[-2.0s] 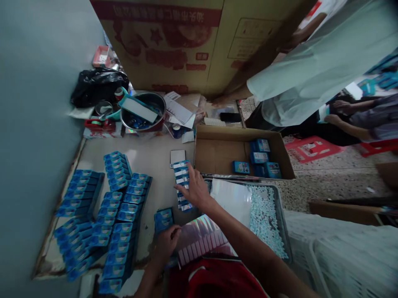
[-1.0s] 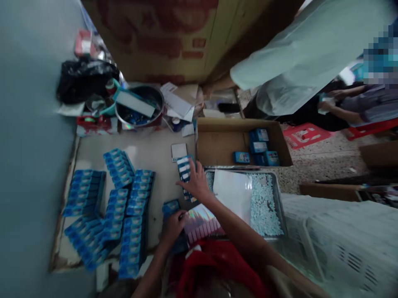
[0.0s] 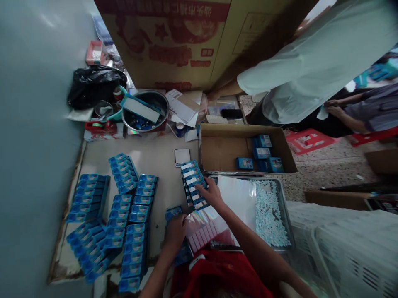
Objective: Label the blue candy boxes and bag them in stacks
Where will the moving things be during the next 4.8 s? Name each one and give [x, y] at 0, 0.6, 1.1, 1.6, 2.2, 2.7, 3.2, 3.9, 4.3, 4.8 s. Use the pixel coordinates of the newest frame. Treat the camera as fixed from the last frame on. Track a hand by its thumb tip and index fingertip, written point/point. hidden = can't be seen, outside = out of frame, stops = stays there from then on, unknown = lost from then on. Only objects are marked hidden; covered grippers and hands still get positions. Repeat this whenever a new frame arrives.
glossy sheet of white labels: [206, 228] [204, 229] [204, 228] [209, 236] [217, 224] [231, 244] [237, 235] [239, 232] [239, 233] [234, 234]
left hand: [186, 220]/[188, 219] [185, 219]/[188, 218] [185, 219]/[189, 219] [197, 235]/[194, 240] [203, 230]/[196, 213] [210, 254]/[208, 247] [222, 234]/[220, 230] [219, 227]/[221, 227] [220, 221]/[222, 219] [200, 250]/[202, 246]
right hand: [197, 184]/[200, 178] [198, 182]/[200, 176] [216, 187]/[214, 182] [222, 226]/[220, 221] [232, 216]/[233, 208] [247, 239]/[250, 231] [221, 231]/[216, 222] [219, 236]/[215, 230] [226, 252]/[221, 248] [211, 257]/[214, 251]

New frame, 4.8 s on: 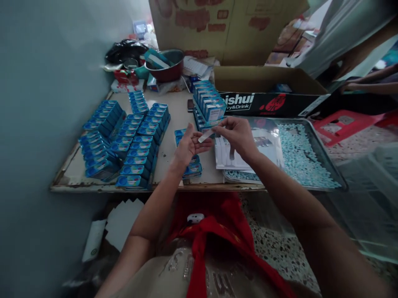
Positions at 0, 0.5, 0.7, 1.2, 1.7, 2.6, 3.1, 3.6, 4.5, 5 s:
small white label: [206, 136] [181, 130] [178, 132] [179, 134] stops
small white label: hidden hidden hidden hidden [195, 142] [185, 132] [180, 137] [180, 140] [183, 138] [183, 138]
left hand: [199, 122]/[203, 135] [176, 131]/[171, 133] [173, 132]/[168, 133] [172, 136]/[169, 135] [178, 138]/[173, 142] [183, 138]/[182, 143] [174, 138]/[172, 143] [175, 141]/[172, 146] [222, 142]/[222, 138] [225, 135]/[225, 138]
right hand: [212, 126]/[217, 131] [187, 126]/[190, 131] [183, 129]/[187, 132] [183, 132]/[187, 135] [186, 129]/[190, 129] [179, 108]/[191, 117] [186, 134]/[192, 130] unknown

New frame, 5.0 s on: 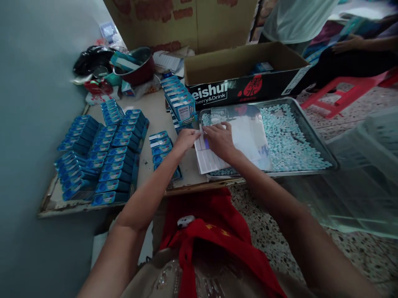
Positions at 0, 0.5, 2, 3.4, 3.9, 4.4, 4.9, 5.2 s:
glossy sheet of white labels: [223, 149] [222, 151] [227, 160] stops
small white label: hidden hidden [175, 161] [151, 158] [156, 164] [160, 159] stops
right hand: [207, 134]/[201, 129] [211, 145]/[209, 147] [163, 151]/[167, 152] [156, 154]/[160, 146] [164, 160]/[164, 152] [174, 152]/[179, 149] [226, 153]/[231, 146] [223, 140]/[221, 132]

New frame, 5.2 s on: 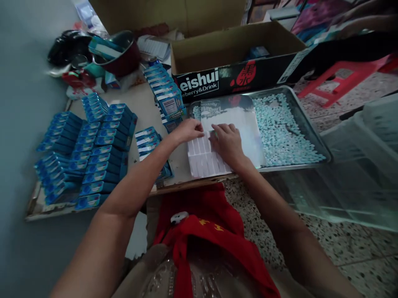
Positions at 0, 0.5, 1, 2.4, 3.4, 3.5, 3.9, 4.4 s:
small white label: hidden hidden hidden hidden [177, 174] [172, 178] [143, 187] [145, 174]
left hand: [202, 135]/[201, 135] [199, 137]/[199, 138] [202, 141]/[203, 140] [198, 142]/[199, 142] [166, 174]/[175, 172] [165, 184]/[169, 179] [138, 190]/[139, 192] [143, 174]/[139, 179]
right hand: [214, 136]/[211, 127] [210, 146]/[208, 146] [220, 143]/[212, 135] [210, 147]/[202, 144] [181, 168]/[191, 172] [175, 174]/[187, 176] [146, 182]/[159, 184] unknown

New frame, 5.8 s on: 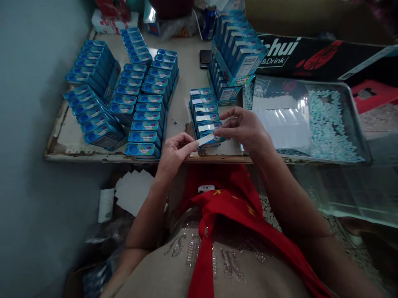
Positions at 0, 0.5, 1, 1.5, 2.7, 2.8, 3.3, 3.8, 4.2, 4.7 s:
glossy sheet of white labels: [277, 130] [277, 130] [277, 130] [277, 130] [263, 129] [259, 131] [267, 133] [261, 135] stops
display tray of blue candy boxes: [206, 117] [206, 117] [203, 118] [202, 102] [199, 65] stops
display tray of blue candy boxes: [146, 126] [146, 126] [146, 126] [146, 126] [198, 121] [204, 111] stops
left hand: [203, 142]/[195, 149] [199, 140]/[192, 145] [196, 137]/[189, 142] unknown
right hand: [208, 130]/[219, 121] [209, 134]/[219, 128] [211, 133]/[221, 126] [210, 121]/[213, 109] [272, 119]/[277, 97] [267, 121]/[266, 103] [278, 107]/[272, 100] [271, 121]/[260, 116] [277, 112]/[270, 107] [280, 119]/[275, 126]

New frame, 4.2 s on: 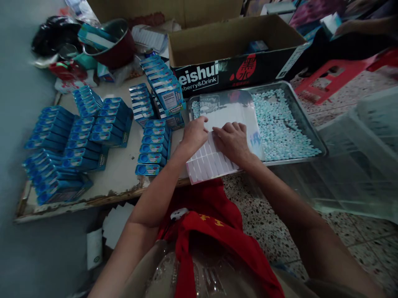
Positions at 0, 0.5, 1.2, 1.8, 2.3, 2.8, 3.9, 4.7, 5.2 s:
glossy sheet of white labels: [216, 156] [214, 156] [204, 162] [204, 162] [204, 162] [204, 162] [204, 162] [204, 162] [210, 159]
display tray of blue candy boxes: [154, 147] [154, 147] [159, 151] [153, 180] stops
small white label: hidden hidden hidden [127, 158] [130, 153] [139, 153] [144, 152] [144, 152] hidden
small white label: hidden hidden hidden [143, 170] [140, 164] [150, 164] [124, 166] [136, 162] [143, 157]
left hand: [202, 133]/[208, 121] [203, 133]/[209, 124] [170, 181]/[134, 167] [144, 216]/[138, 189] [124, 155]/[127, 160] [132, 153]/[131, 156] [132, 165]/[134, 171] [137, 164]/[133, 170] [147, 142]/[143, 143]
right hand: [216, 135]/[212, 129] [218, 142]/[218, 148] unknown

